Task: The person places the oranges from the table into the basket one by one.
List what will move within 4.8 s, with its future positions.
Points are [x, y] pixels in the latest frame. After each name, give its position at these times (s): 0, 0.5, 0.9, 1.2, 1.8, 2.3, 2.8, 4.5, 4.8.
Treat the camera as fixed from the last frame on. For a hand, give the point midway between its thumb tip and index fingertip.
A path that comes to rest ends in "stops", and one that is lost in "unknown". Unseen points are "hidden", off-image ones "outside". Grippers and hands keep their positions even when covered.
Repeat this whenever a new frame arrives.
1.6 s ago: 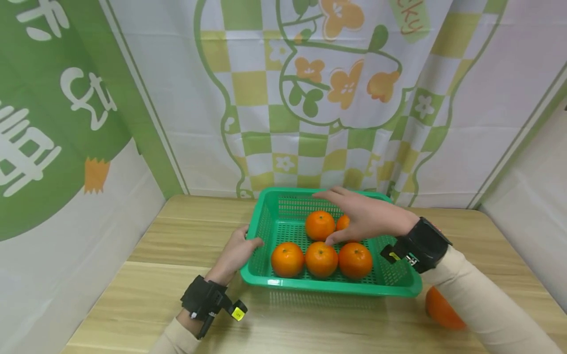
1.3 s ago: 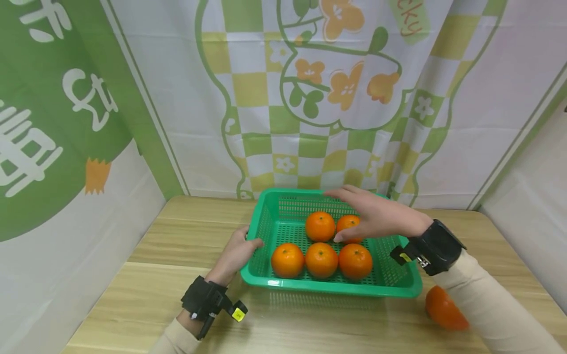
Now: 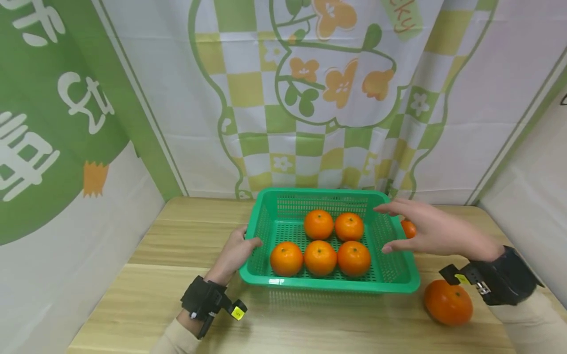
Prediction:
orange: [448, 303] [448, 303] [448, 303] [448, 303] [448, 303] [448, 303] [441, 298] hidden [432, 295]
right hand: [368, 229] [385, 235] [403, 246] [411, 253] [410, 272] [414, 284] [415, 290] unknown

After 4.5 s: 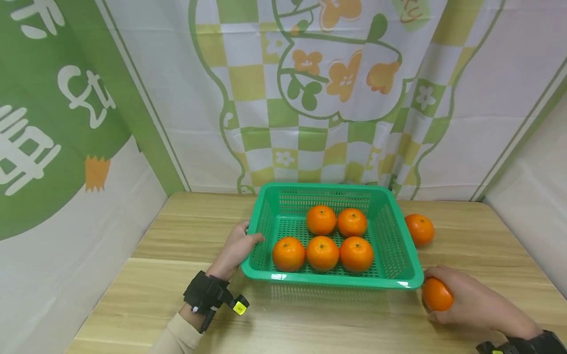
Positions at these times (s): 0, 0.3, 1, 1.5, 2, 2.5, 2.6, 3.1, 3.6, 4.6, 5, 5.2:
orange: hidden [436, 293] [447, 272] [448, 257] [429, 237] [412, 230] [411, 230] [401, 224] [392, 216] [359, 213] [347, 211] [345, 211]

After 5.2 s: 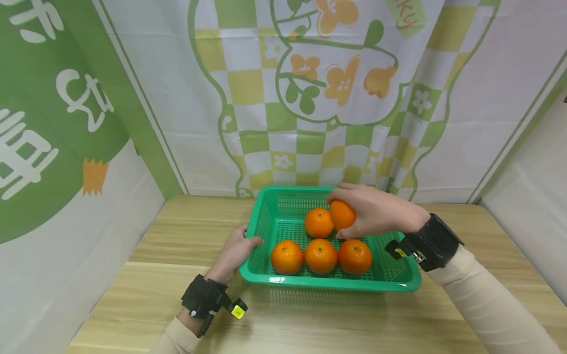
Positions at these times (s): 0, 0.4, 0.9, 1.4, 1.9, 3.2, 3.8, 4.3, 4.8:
orange: [343, 213] [335, 211] [321, 207] [314, 205] [306, 208] [286, 216] [282, 219] [282, 224] [282, 226]
right hand: [323, 220] [316, 218] [305, 212] [298, 209] [292, 213] [273, 221] [269, 221] [269, 223] [269, 226]

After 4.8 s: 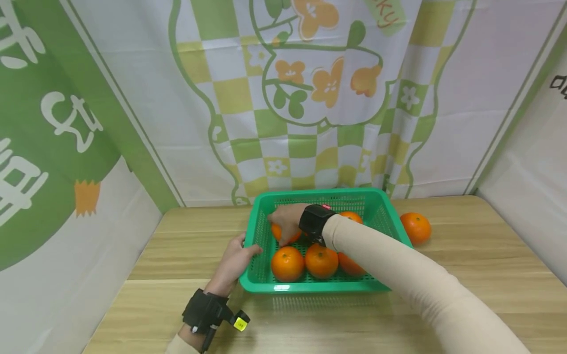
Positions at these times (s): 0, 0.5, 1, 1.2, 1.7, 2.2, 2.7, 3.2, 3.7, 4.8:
right hand: [267, 233] [268, 234] [266, 235] [265, 234] [264, 227] [274, 220] [288, 215] [316, 207] [335, 202] [390, 194]

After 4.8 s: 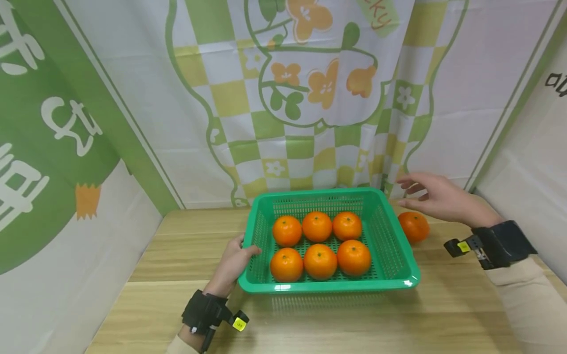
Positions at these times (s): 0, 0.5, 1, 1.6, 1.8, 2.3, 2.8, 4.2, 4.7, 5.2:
orange: [413, 227] [413, 227] [413, 227] [410, 224] [409, 223] [406, 224] [406, 223] [407, 222] [416, 207] [413, 188]
right hand: [387, 194] [397, 202] [393, 214] [391, 220] [390, 222] [385, 227] [385, 227] [390, 225] [398, 209] [394, 190]

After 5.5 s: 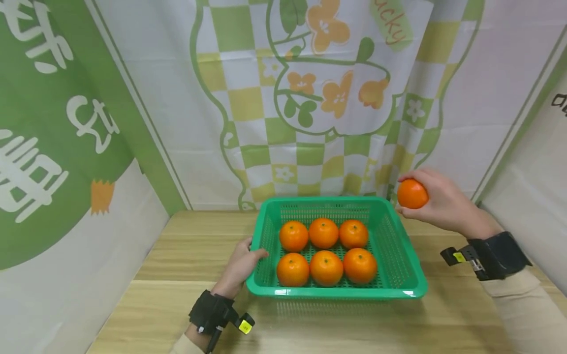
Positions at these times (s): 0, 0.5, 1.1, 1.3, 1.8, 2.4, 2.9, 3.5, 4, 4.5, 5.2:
orange: [413, 194] [382, 196] [365, 201] [359, 205] [349, 217] [340, 230] [335, 235] [335, 241] [336, 247] [337, 251] hidden
right hand: [389, 197] [360, 201] [344, 207] [339, 211] [331, 223] [323, 235] [320, 238] [320, 242] [324, 249] [324, 253] unknown

